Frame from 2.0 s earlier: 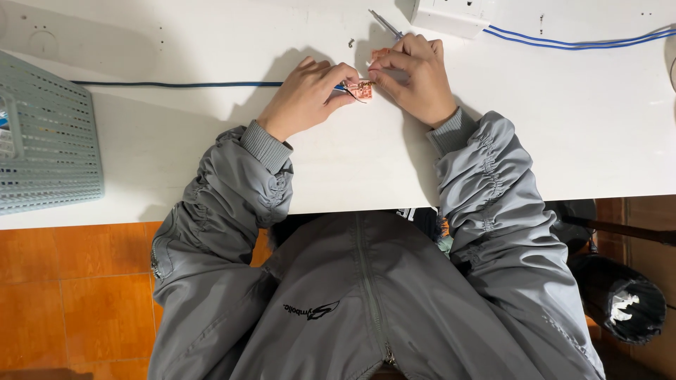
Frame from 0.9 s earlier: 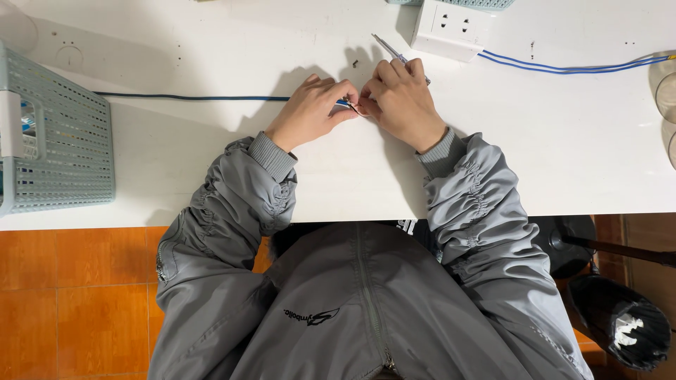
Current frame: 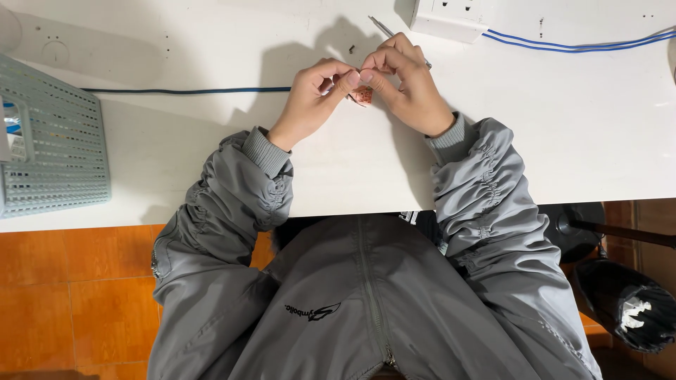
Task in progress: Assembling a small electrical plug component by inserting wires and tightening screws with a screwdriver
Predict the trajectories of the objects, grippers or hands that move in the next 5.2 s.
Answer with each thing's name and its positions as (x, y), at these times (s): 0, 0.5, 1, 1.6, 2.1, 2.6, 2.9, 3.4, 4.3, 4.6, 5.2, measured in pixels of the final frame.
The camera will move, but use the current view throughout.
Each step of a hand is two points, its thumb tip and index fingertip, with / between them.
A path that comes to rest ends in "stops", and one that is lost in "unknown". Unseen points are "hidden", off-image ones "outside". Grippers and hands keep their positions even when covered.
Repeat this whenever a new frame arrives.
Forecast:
brass plug pin: hidden (416, 85) (412, 90) (395, 71) (377, 81) (380, 86) (376, 84) (368, 88) stops
left hand: (358, 77)/(361, 84) (330, 90)/(325, 89) (344, 113)/(339, 94) (360, 102)/(364, 83) (361, 103)/(367, 77) (367, 87)/(368, 84) (365, 87)/(364, 89) (358, 97)/(357, 85) (351, 86)/(362, 82) stops
right hand: (362, 74)/(363, 72) (414, 69)/(415, 60) (414, 91)/(415, 81) (398, 77)/(391, 69) (381, 83)/(389, 74) (385, 91)/(380, 82) (381, 87)/(376, 78) (377, 94)/(376, 86) (381, 90)/(378, 86) (379, 90)/(378, 86) (373, 92)/(373, 89)

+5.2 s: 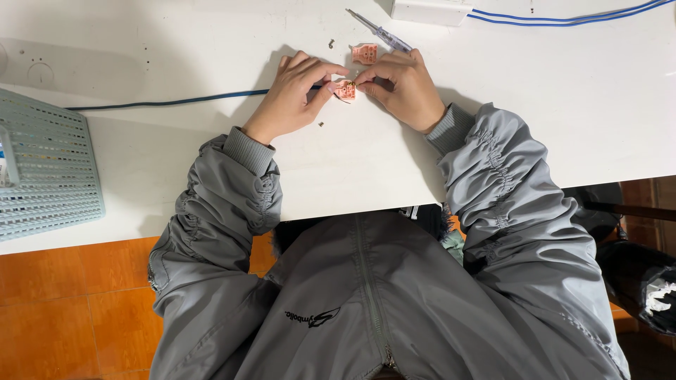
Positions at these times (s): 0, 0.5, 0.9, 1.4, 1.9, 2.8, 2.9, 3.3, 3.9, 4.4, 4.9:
left hand: (333, 85)/(345, 78) (325, 96)/(323, 89) (324, 122)/(322, 114) (334, 107)/(328, 113) (334, 79)/(338, 90) (339, 103)/(328, 81) (335, 102)/(326, 83) (330, 96)/(331, 88) (336, 96)/(335, 95) stops
right hand: (358, 87)/(358, 83) (363, 86)/(363, 74) (371, 75)/(365, 66) (368, 75)/(365, 71) (341, 89)/(342, 83) (355, 75)/(358, 74) (353, 76)/(356, 76) (349, 77)/(348, 77) (349, 77)/(351, 74) stops

